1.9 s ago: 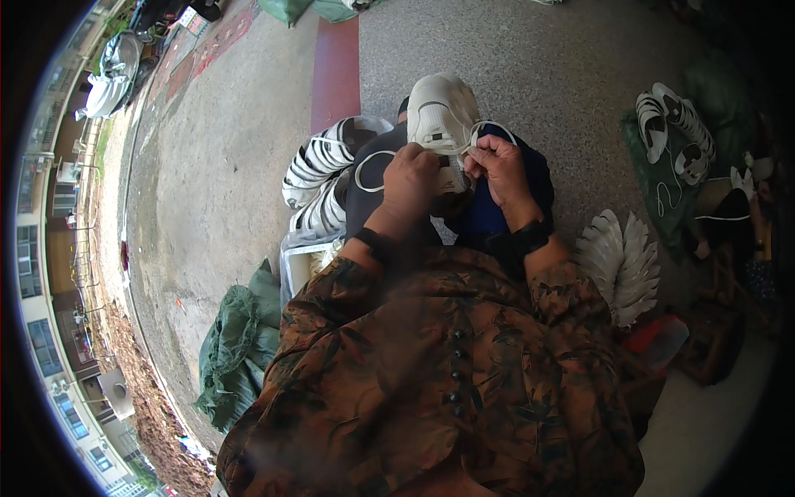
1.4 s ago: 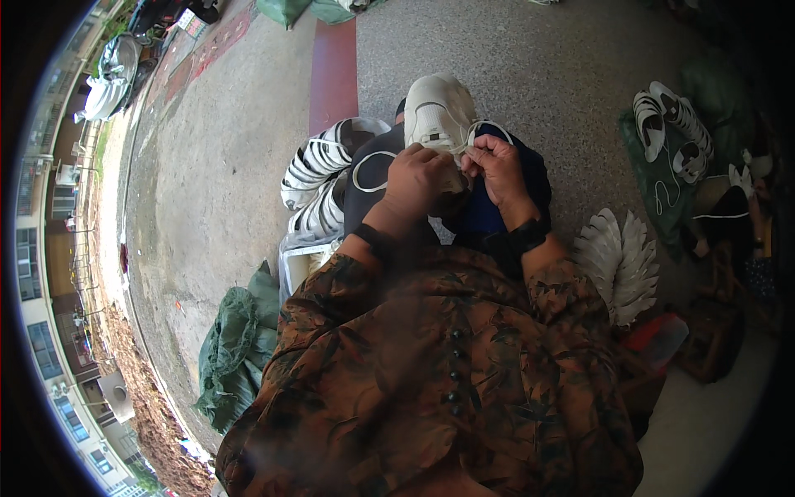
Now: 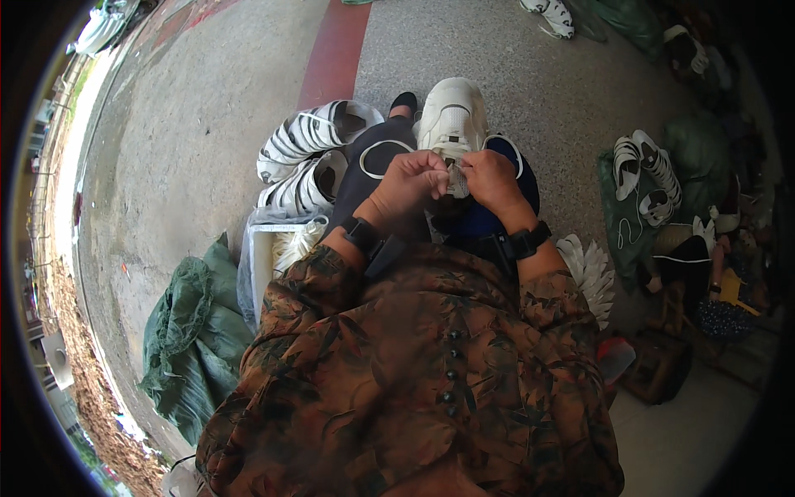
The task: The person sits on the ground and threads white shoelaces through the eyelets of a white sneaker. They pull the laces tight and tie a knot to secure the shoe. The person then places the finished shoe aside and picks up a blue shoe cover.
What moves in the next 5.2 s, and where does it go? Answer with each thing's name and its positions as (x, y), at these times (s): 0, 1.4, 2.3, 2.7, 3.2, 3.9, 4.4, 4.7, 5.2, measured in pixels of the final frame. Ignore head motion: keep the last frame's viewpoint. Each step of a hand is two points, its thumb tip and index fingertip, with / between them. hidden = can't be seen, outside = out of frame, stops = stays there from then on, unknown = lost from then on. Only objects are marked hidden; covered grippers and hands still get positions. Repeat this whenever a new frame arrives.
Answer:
left hand: (445, 173)/(444, 179) (439, 164)/(430, 162) (292, 140)/(289, 150) (351, 153)/(344, 136) (433, 146)/(430, 138) (445, 159)/(435, 153) (447, 149)/(436, 152) (445, 147)/(433, 148) (410, 148)/(410, 134)
right hand: (464, 167)/(466, 169) (457, 167)/(459, 163) (603, 192)/(600, 192) (531, 178)/(534, 168) (469, 159)/(473, 155) (471, 157)/(473, 156) (477, 158)/(471, 157) (466, 153)/(471, 157) (470, 169)/(480, 149)

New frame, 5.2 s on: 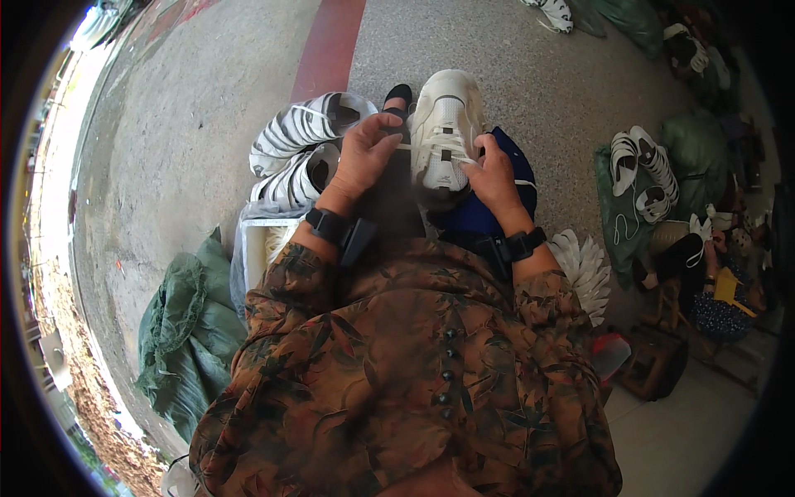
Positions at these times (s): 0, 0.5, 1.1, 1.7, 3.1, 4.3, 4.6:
left hand: (404, 141)/(404, 127) (436, 170)/(426, 141) (421, 154)/(417, 152) (395, 143)/(395, 138) (405, 161)/(400, 165) (424, 146)/(423, 151) (433, 142)/(435, 145)
right hand: (465, 163)/(476, 143) (476, 150)/(479, 143) (487, 155)/(493, 162) (513, 169)/(513, 168) (477, 155)/(485, 161) (471, 147)/(480, 149) (471, 159)/(477, 159)

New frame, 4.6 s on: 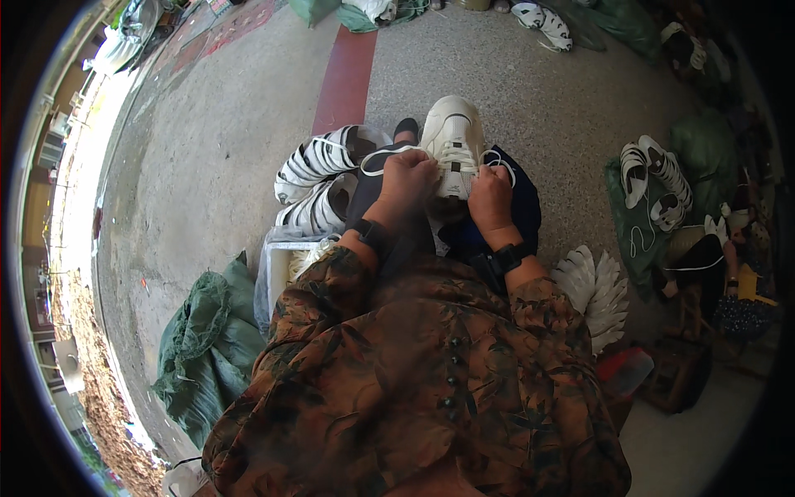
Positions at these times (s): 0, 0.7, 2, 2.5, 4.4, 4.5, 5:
white shoelace: (455, 157) (449, 157) (465, 161) (467, 163) (452, 172) stops
left hand: (436, 164)/(438, 166) (439, 183)/(435, 181) (470, 193)/(465, 184) (463, 184)/(458, 181) (343, 168)/(342, 179) (329, 175)/(329, 186) (343, 208)/(342, 207)
right hand: (474, 179)/(479, 178) (450, 178)/(450, 176) (490, 200)/(492, 205) (501, 198)/(502, 202) (559, 197)/(560, 209) (560, 200)/(562, 212) (557, 220)/(557, 218)

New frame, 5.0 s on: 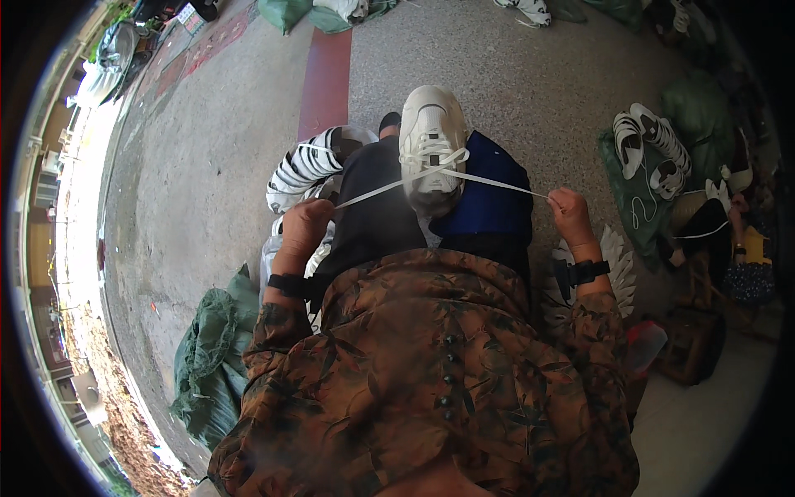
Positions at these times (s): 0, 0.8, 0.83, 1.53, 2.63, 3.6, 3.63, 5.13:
white shoelace: (434, 164) (433, 164) (434, 163) (446, 152) (457, 147) (433, 159) (433, 160) (440, 154)
left hand: (331, 212)/(329, 211) (344, 200)/(343, 208) (354, 196)/(354, 204) (448, 184)/(444, 186) (461, 171)/(462, 169) (391, 161)/(392, 167) (396, 162)/(396, 167) (416, 184)/(411, 176)
right hand: (550, 201)/(550, 198) (516, 177)/(522, 184) (503, 177)/(509, 183) (467, 168)/(472, 172) (463, 172)/(468, 172) (426, 185)/(424, 183) stops

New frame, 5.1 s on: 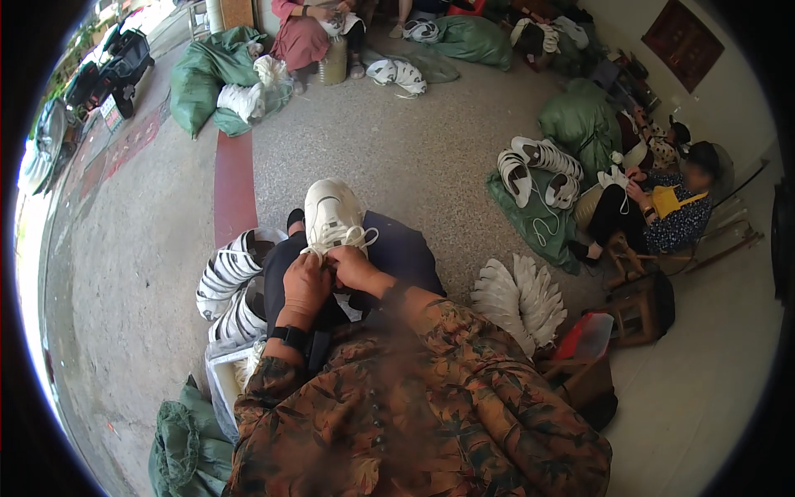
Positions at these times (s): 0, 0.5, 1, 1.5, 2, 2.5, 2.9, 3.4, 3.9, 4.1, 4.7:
white sneaker upper: (333, 227) (332, 231) (370, 219) (361, 225) (337, 227) (444, 197) (434, 206) (336, 226) (369, 217) (413, 191) (344, 231)
white shoelace: (340, 239) (340, 244) (377, 201) (377, 210) (347, 230) (466, 176) (444, 182) (346, 200) (374, 189) (418, 167) (365, 220)
nested stack of white sneaker uppers: hidden hidden (324, 221) (318, 221) (323, 232) (413, 196) (407, 203) (338, 208) (344, 221) (385, 198) (355, 214)
left hand: (326, 270)/(320, 263) (321, 270)/(308, 250) (317, 263)/(311, 260) (337, 268)/(335, 264) (315, 259)/(313, 258) (332, 261)/(332, 251) (337, 262)/(340, 252) (324, 254)/(315, 240) (315, 256)/(313, 241) (316, 253)/(314, 244) (310, 245)/(315, 238)
right hand: (333, 266)/(329, 267) (349, 289)/(349, 287) (382, 255)/(377, 239) (373, 273)/(373, 265) (349, 277)/(343, 272) (446, 213)/(452, 186) (438, 224)/(441, 198) (357, 256)/(354, 233) (376, 243)/(369, 229) (408, 220)/(400, 201) (343, 282)/(340, 247)

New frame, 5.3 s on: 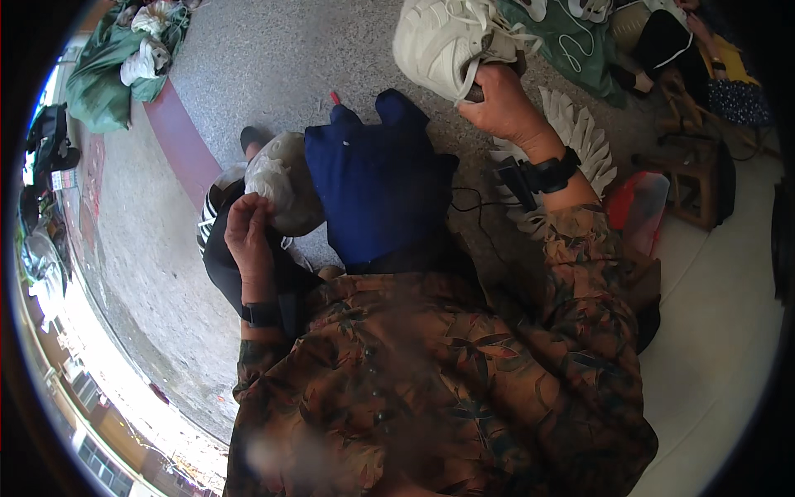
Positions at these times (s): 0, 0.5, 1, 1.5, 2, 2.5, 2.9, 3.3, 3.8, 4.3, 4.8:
white sneaker upper: (441, 47) (471, 111) (470, 110) (465, 115) (465, 115) (465, 115) (465, 115) (465, 115) (465, 115) (465, 115) hidden
white shoelace: (476, 22) (485, 119) (484, 117) (477, 120) (477, 120) (477, 120) (477, 120) (477, 120) (477, 120) (477, 120) hidden
nested stack of white sneaker uppers: (453, 31) (468, 102) (466, 101) (459, 110) (459, 110) (459, 110) (459, 110) (459, 110) (459, 110) (459, 110) hidden
blue cloth cover: (379, 184) (379, 184) (379, 184) (381, 171) (318, 276) (235, 452) (233, 265) (201, 241) (384, 247) (318, 284) (376, 213)
left hand: (261, 203)/(258, 195) (258, 201)/(258, 196) (261, 197)/(260, 192) (342, 211)/(327, 186) (330, 260)/(335, 250) (262, 300)/(276, 244) (163, 199)/(146, 192) (278, 228)/(256, 207) (386, 230)/(385, 210) (405, 264)/(408, 257) (331, 204)/(324, 190)
right hand: (462, 100)/(458, 81) (485, 149)/(478, 146) (482, 158)/(483, 155) (453, 187)/(445, 166) (519, 50)/outside (356, 386)/(299, 358) (394, 14)/outside outside (567, 214)/(550, 203) (511, 196)/(504, 179) (482, 118)/(482, 123)

